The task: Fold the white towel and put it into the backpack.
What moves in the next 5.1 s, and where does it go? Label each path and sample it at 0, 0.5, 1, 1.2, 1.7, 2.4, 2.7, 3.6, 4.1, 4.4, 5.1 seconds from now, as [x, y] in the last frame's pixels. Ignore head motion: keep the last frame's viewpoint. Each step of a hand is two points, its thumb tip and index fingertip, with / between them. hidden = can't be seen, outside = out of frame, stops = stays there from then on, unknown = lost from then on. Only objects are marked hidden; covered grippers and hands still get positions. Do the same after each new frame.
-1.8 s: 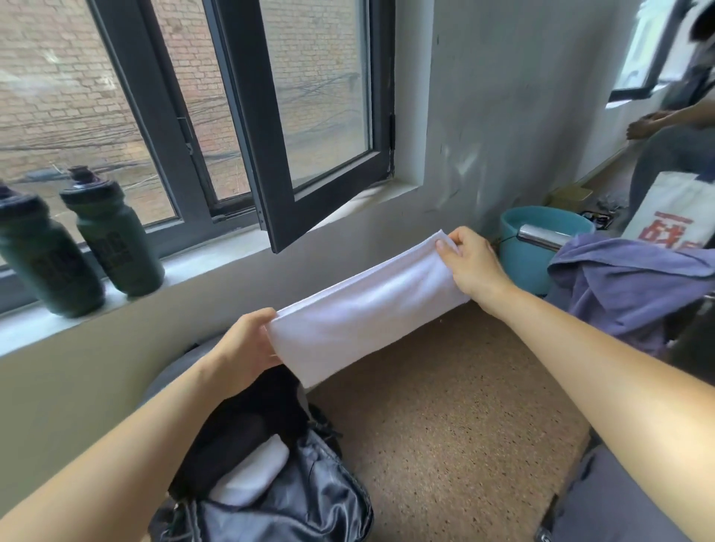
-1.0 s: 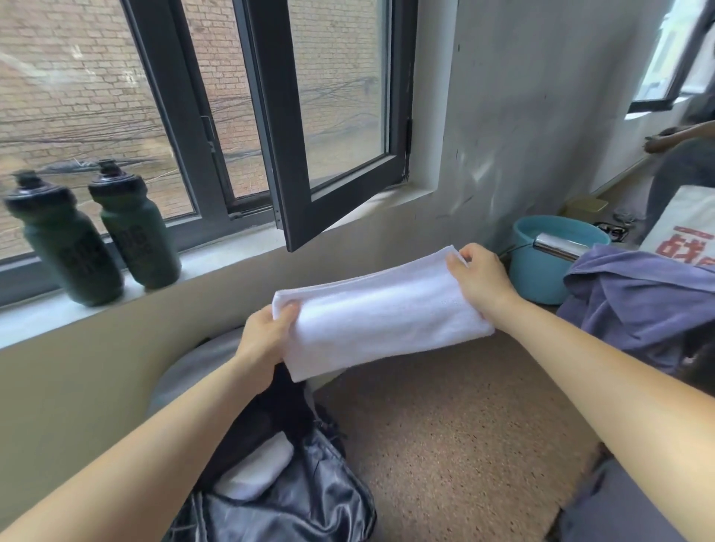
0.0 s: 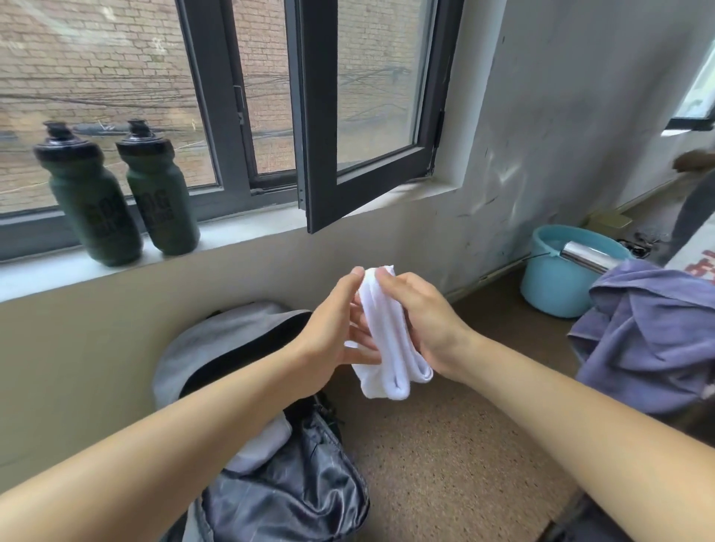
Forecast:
white towel: [387, 333] [383, 304] [377, 327] [376, 338] [391, 324] [384, 291] [384, 284] [355, 340] [281, 372] [270, 392] [274, 430]
gray backpack: [263, 436] [263, 436] [263, 436] [263, 436] [263, 436] [263, 436] [263, 436] [263, 436] [263, 436] [258, 446] [235, 442]
left hand: [365, 269]/[391, 303] [342, 270]/[326, 262] [370, 311]/[368, 298] [370, 314]/[352, 311] [368, 343]/[381, 286] [361, 314]/[354, 276] [339, 290]/[332, 274] [367, 352]/[355, 287] [277, 402]/[296, 373] [247, 421]/[274, 404] [277, 449]/[270, 434]
right hand: [370, 271]/[371, 291] [401, 279]/[385, 269] [392, 285]/[394, 273] [391, 302]/[393, 312] [404, 291]/[382, 299] [411, 253]/[399, 265] [415, 254]/[402, 264] [360, 302]/[355, 297] [326, 383]/[342, 380] [319, 489]/[330, 478] [335, 431]/[331, 430]

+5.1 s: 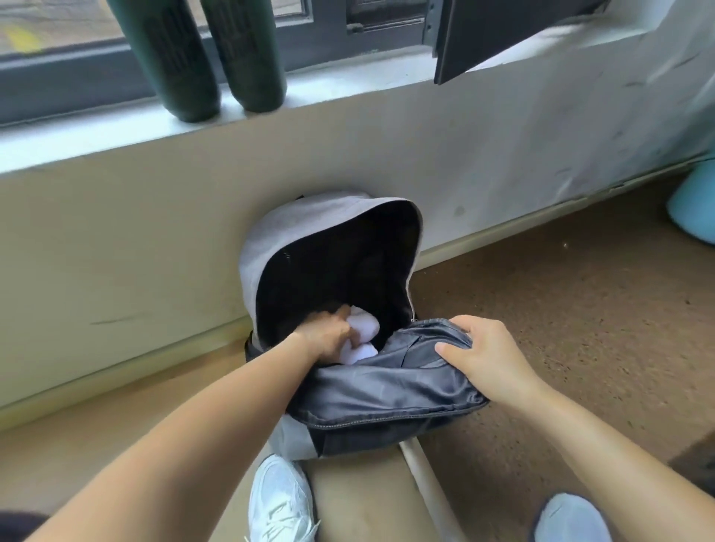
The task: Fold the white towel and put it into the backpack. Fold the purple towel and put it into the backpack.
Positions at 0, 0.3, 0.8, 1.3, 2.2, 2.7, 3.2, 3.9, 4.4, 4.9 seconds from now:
white towel: [360, 327] [349, 325] [335, 333] stops
purple towel: outside outside outside outside outside outside outside [625, 332] [458, 243] [439, 222]
gray backpack: [346, 346] [350, 357] [389, 367] stops
left hand: [365, 347]/[355, 331] [341, 372]/[353, 347] [384, 321]/[391, 323] outside outside outside outside [549, 116]/[502, 183] [364, 111]/[372, 141] [320, 164]/[313, 190]
right hand: [441, 344]/[436, 342] [435, 382]/[445, 379] [457, 360]/[469, 329] outside outside outside outside [524, 290]/[497, 266] [546, 256]/[535, 256] [581, 213]/[547, 210]

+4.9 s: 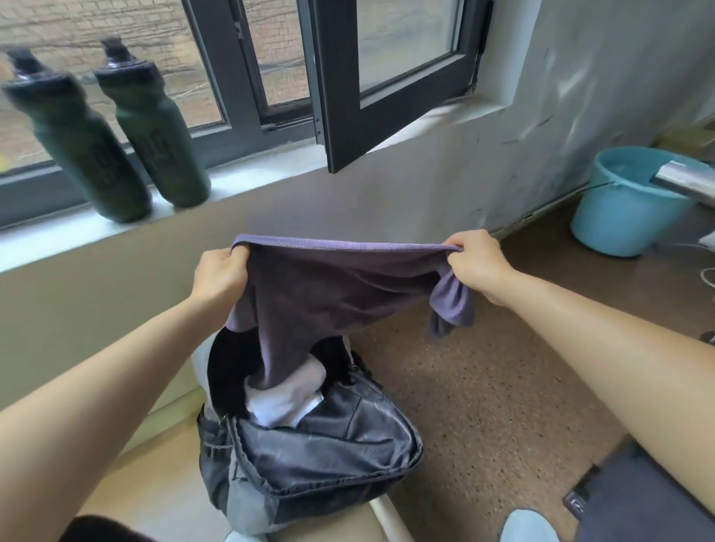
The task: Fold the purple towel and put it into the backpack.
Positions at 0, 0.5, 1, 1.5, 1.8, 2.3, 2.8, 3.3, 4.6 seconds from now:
purple towel: [330, 291] [363, 351] [393, 299] [389, 314] [398, 328] [389, 331] [381, 343] [388, 348] [402, 351]
left hand: [243, 245]/[235, 270] [367, 250]/[336, 275] [351, 268]/[338, 286] [366, 261]/[390, 263] [415, 299]/[407, 307] [401, 273]/[382, 293] [394, 273]/[378, 283] [394, 282]/[377, 288] [396, 284]/[392, 254]
right hand: [462, 259]/[438, 259] [386, 276]/[374, 254] [417, 250]/[415, 259] [430, 233]/[407, 222] [423, 234]/[403, 228] [453, 238]/[432, 242] [388, 291]/[389, 287] [388, 281]/[398, 285] [405, 266]/[402, 266]

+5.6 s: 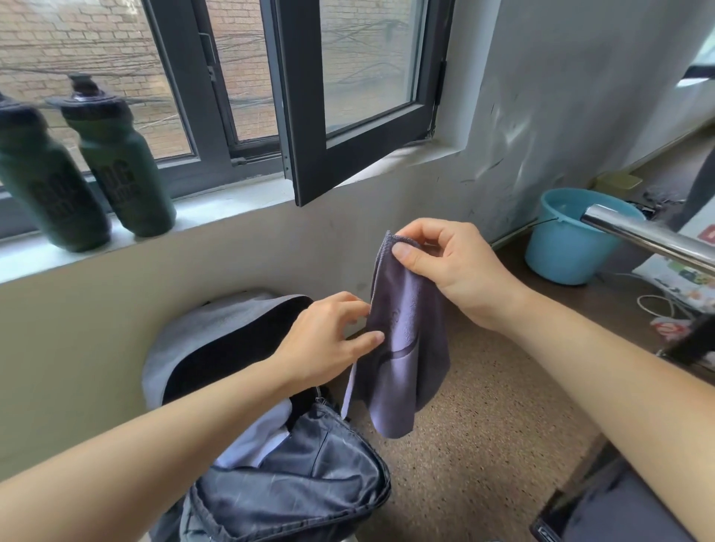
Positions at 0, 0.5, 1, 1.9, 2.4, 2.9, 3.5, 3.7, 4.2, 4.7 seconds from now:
purple towel: [400, 335] [415, 311] [430, 321] [357, 313] [349, 310] [359, 330] [378, 365] [365, 373] [380, 365] [392, 332]
left hand: [381, 333]/[369, 332] [388, 342]/[367, 350] [347, 330]/[327, 342] [279, 255]/[287, 244] [266, 244]/[267, 241] [282, 251]/[276, 261] [374, 277]/[372, 284] [370, 276]/[369, 285] [381, 292]/[383, 278] [373, 323]/[396, 305]
right hand: [394, 249]/[389, 250] [427, 228]/[420, 224] [477, 230]/[472, 230] [465, 267]/[463, 265] [461, 259]/[458, 262] [450, 255]/[455, 257] [380, 282]/[382, 281] [390, 292]/[379, 288] [396, 273]/[389, 270] [413, 257]/[409, 256]

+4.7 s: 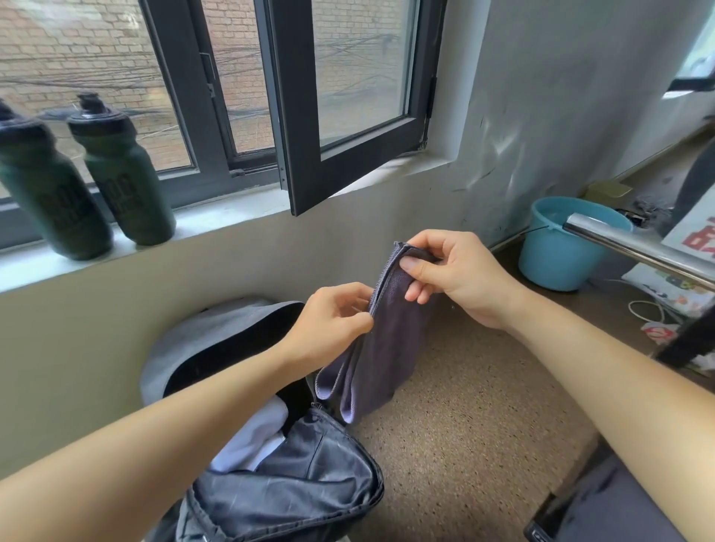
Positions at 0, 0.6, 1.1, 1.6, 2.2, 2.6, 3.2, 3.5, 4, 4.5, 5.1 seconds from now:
purple towel: [382, 335] [387, 346] [388, 314] [406, 307] [419, 295] [407, 294] [398, 311] [392, 292] [380, 320] [376, 331] [366, 301]
left hand: [364, 326]/[386, 309] [390, 319]/[382, 311] [335, 336]/[337, 345] [331, 369]/[352, 363] [342, 369]/[347, 361] [307, 299]/[319, 300] [341, 302]/[339, 313] [309, 263]/[316, 275] [329, 266]/[330, 284] [356, 273]/[370, 300] [348, 269]/[345, 275]
right hand: [402, 264]/[398, 263] [403, 255]/[400, 256] [424, 239]/[424, 238] [446, 228]/[443, 228] [461, 221]/[456, 218] [479, 222]/[488, 238] [470, 228]/[479, 247] [476, 235]/[480, 252] [414, 251]/[422, 264] [350, 280]/[363, 288] [389, 265]/[378, 255]

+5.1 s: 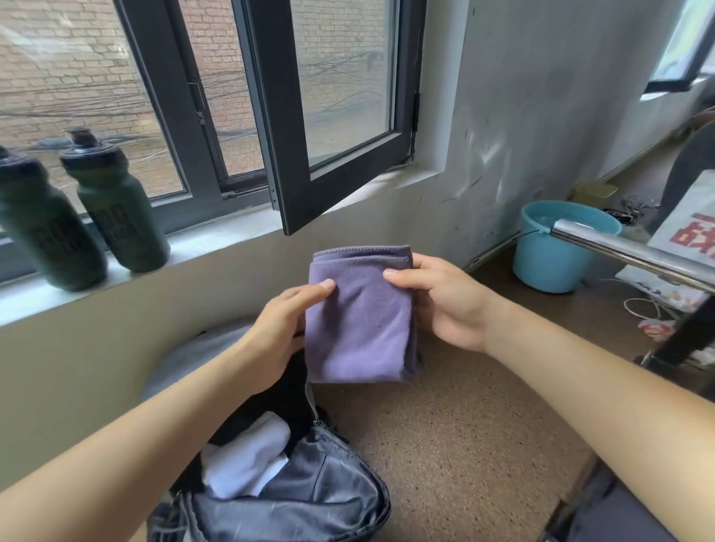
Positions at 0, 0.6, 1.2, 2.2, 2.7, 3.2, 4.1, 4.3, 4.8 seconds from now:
purple towel: [361, 316] [371, 337] [383, 331] [362, 290] [370, 324] [315, 352] [250, 414] [243, 415] [248, 416]
gray backpack: [263, 447] [263, 447] [263, 447] [263, 447] [263, 447] [263, 447] [229, 470] [211, 468] [217, 470]
left hand: [341, 287]/[340, 291] [365, 321]/[339, 304] [375, 326]/[369, 304] [343, 301]/[331, 286] [314, 330]/[329, 324] [326, 381]/[330, 305] [250, 485]/[241, 440] [237, 465]/[236, 439] [242, 456]/[253, 438]
right hand: [382, 280]/[371, 270] [377, 293]/[399, 299] [393, 261]/[362, 296] [398, 274]/[407, 277] [400, 294]/[408, 296] [341, 323]/[330, 323] [329, 444]/[305, 437] [316, 417]/[293, 416] [310, 425]/[299, 424]

